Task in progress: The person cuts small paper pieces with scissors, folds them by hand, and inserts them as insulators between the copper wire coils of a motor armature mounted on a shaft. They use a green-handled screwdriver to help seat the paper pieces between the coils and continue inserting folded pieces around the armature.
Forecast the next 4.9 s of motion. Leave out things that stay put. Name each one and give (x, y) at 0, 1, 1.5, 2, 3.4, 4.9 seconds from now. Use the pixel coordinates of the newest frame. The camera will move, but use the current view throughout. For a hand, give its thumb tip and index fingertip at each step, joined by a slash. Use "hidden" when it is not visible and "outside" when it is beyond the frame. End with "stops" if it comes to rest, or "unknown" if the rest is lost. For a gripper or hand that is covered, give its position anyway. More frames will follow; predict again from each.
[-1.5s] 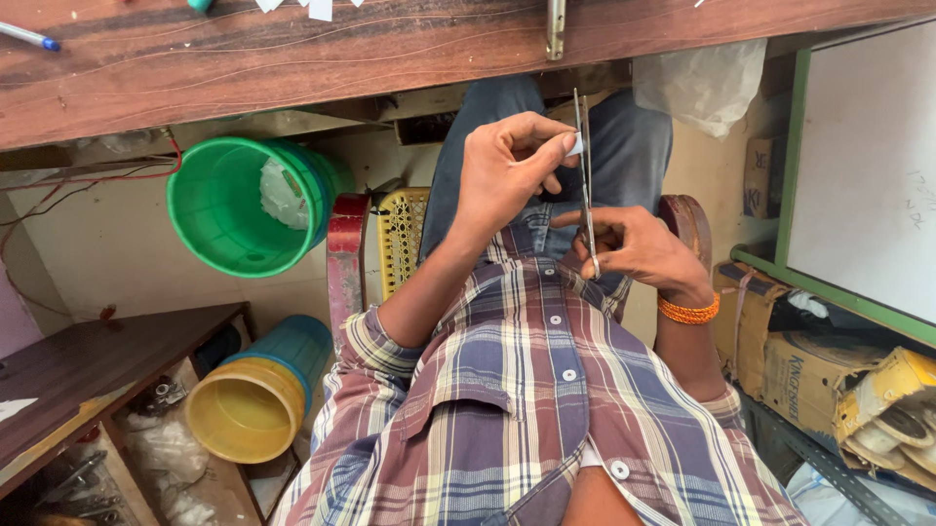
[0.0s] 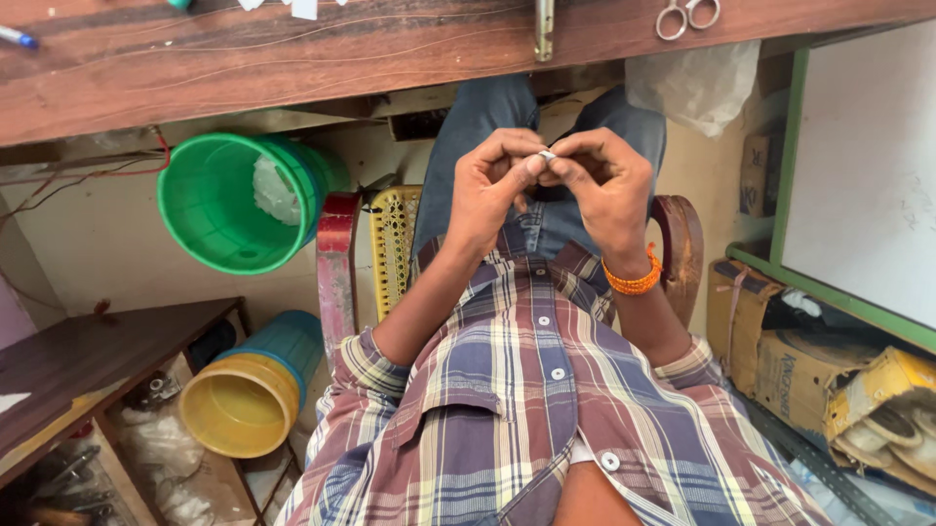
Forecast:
small white paper piece: (547, 155) (545, 190) (538, 171) (566, 167) (541, 167) (539, 192)
left hand: (538, 160)/(543, 149) (539, 191)/(542, 185) (526, 177)/(524, 168) (558, 178)/(557, 163) (530, 180)/(523, 175) (540, 199)/(538, 192)
right hand: (556, 157)/(560, 149) (549, 198)/(551, 191) (545, 169)/(540, 165) (571, 167)/(577, 157) (549, 160)/(544, 152) (545, 183)/(536, 187)

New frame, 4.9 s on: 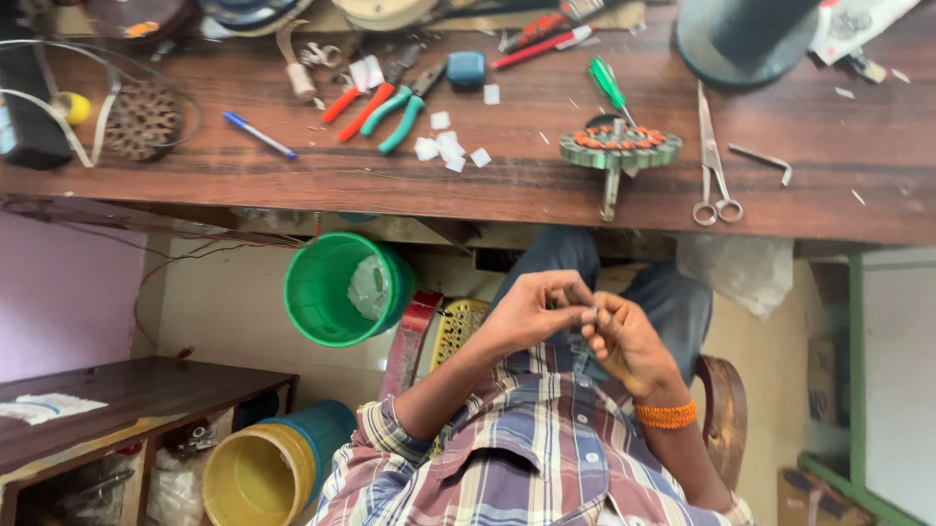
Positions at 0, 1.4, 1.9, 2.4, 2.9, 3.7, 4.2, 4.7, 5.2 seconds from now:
copper-wound motor armature on a shaft: (619, 150) (628, 137) stops
small white paper piece: (594, 311) (716, 252) (634, 163) (638, 148) (632, 151) (624, 174) stops
left hand: (594, 314)/(593, 308) (631, 149)/(602, 49) (621, 152)/(605, 49) (627, 146)/(645, 89) (617, 142)/(645, 102) (626, 158)/(654, 111) (624, 145)/(639, 108) stops
right hand: (600, 307)/(592, 311) (724, 248)/(738, 246) (638, 165)/(646, 162) (644, 151)/(652, 143) (637, 147)/(649, 146) (626, 168)/(640, 170) (625, 167)/(640, 171) (620, 173)/(637, 174) (634, 172)/(643, 175)

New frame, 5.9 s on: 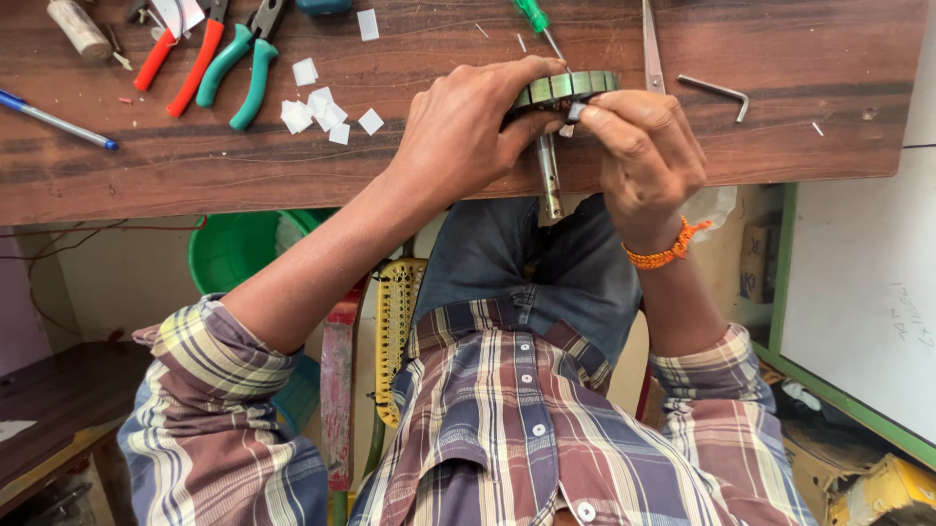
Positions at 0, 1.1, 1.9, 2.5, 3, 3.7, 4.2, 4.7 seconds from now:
copper-wound motor armature on a shaft: (563, 92) (577, 84) (555, 147) (551, 162) (553, 151) (557, 125) (567, 110) (551, 85)
small white paper piece: (576, 111) (572, 104) (565, 167) hidden hidden hidden hidden hidden
left hand: (553, 119)/(558, 65) (571, 111)/(553, 81) (561, 177)/(556, 110) (568, 195)/(538, 156) (568, 186)/(540, 153) (521, 147)/(550, 80) (550, 128)/(576, 52) (537, 114)/(553, 64)
right hand: (589, 114)/(591, 109) (598, 106)/(580, 104) (557, 170)/(595, 107) (565, 194)/(584, 143) (568, 177)/(588, 147) (583, 151)/(590, 135) (610, 130)/(590, 115) (583, 118)/(560, 118)

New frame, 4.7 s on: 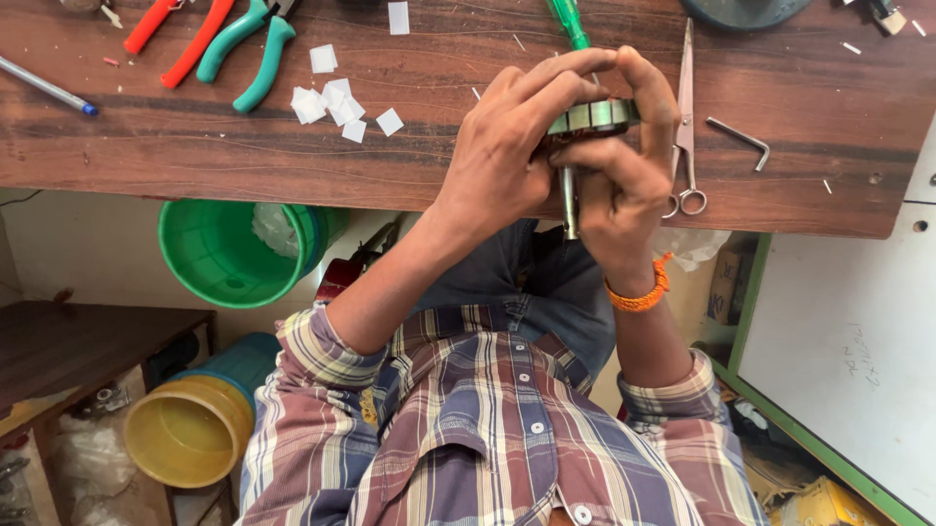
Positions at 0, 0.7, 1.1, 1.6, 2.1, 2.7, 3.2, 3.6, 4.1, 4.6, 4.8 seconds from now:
steel scissors: (684, 129) (684, 129) (684, 129) (684, 129) (676, 141) (683, 194) (581, 302) (531, 307) (522, 295) (553, 278) (557, 275)
copper-wound motor armature on a shaft: (585, 120) (583, 131) (580, 124) (607, 151) (552, 209) stops
small white paper piece: (389, 121) (389, 121) (389, 121) (389, 121) (389, 121) (434, 201) (504, 247) (517, 266) (507, 255) (495, 235) (504, 248)
left hand: (562, 143)/(590, 98) (568, 145)/(594, 106) (570, 140)/(600, 94) (577, 148)/(621, 121) (473, 137)/(428, 85) (421, 200)/(427, 197) (493, 247)/(499, 235) (508, 261)/(512, 254) (502, 249)/(504, 239) (487, 232)/(493, 227) (492, 244)/(499, 240)
right hand: (609, 154)/(587, 153) (617, 159)/(598, 148) (607, 144)/(594, 142) (687, 207)/(680, 181) (679, 209)/(696, 197) (673, 239)/(718, 186) (546, 355)/(547, 321) (529, 390)/(510, 329) (526, 374)/(510, 324) (537, 354)/(528, 315) (540, 359)/(531, 314)

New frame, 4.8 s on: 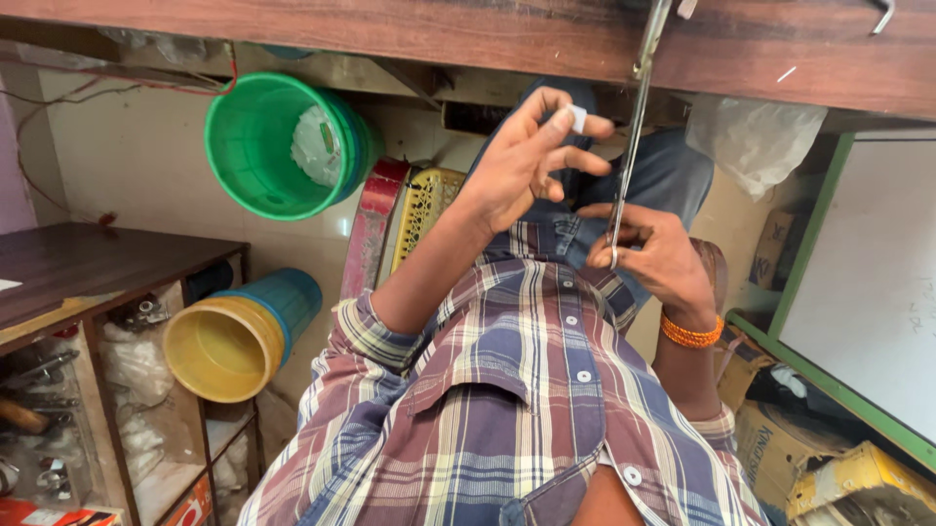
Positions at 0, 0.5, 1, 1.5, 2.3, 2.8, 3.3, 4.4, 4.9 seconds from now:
steel scissors: (629, 158) (665, 190) (644, 194) (594, 191) (600, 184) (800, 115) outside stops
small white paper piece: (576, 118) (575, 156) (602, 155) (599, 135) (606, 131) (596, 104) (597, 142) (610, 142) (609, 120)
left hand: (565, 112)/(570, 114) (569, 152)/(586, 139) (589, 147)/(603, 139) (596, 125)/(601, 124) (603, 115)/(604, 124) (582, 107)/(587, 105) (586, 143)/(579, 136) (603, 144)/(598, 144) (602, 135)/(606, 112)
right hand: (596, 262)/(587, 218) (611, 275)/(606, 209) (596, 286)/(597, 226) (562, 292)/(554, 219) (569, 278)/(563, 218) (756, 182)/(789, 121) (643, 154)/(648, 114) (623, 147)/(625, 134) (622, 123)/(616, 117)

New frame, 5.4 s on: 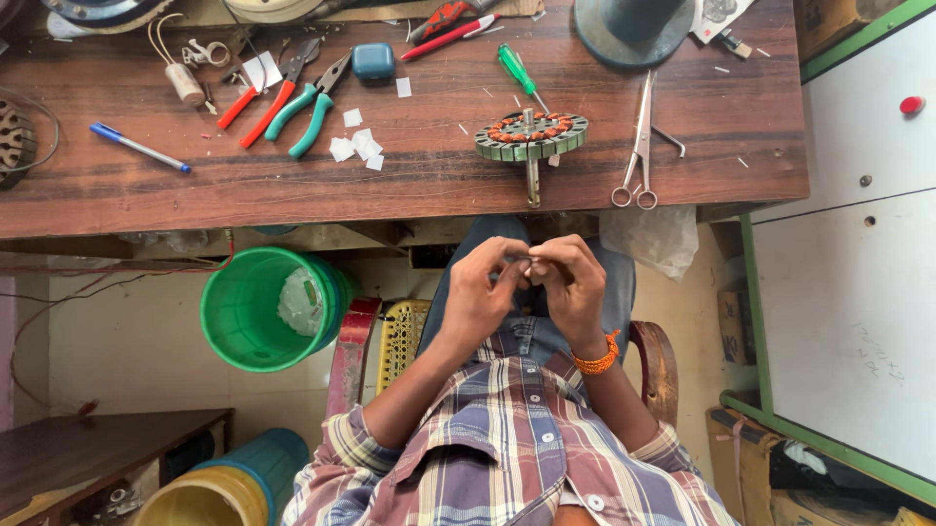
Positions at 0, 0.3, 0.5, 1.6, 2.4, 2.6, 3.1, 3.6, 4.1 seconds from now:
small white paper piece: (529, 259) (516, 267) (518, 274) (517, 274) (521, 283) (526, 299) (510, 294) (561, 268) (622, 293)
left hand: (527, 263)/(528, 252) (507, 273)/(510, 268) (509, 276)/(513, 271) (513, 279)/(512, 273) (517, 294)/(524, 271) (520, 304)/(525, 287) (510, 299)/(506, 296) (538, 281)/(541, 230) (547, 192)/(570, 138)
right hand: (536, 259)/(537, 251) (522, 269)/(524, 260) (523, 277)/(528, 271) (524, 276)/(520, 268) (532, 280)/(530, 280) (537, 294)/(534, 297) (523, 292)/(520, 295) (569, 276)/(561, 270) (628, 298)/(625, 295)

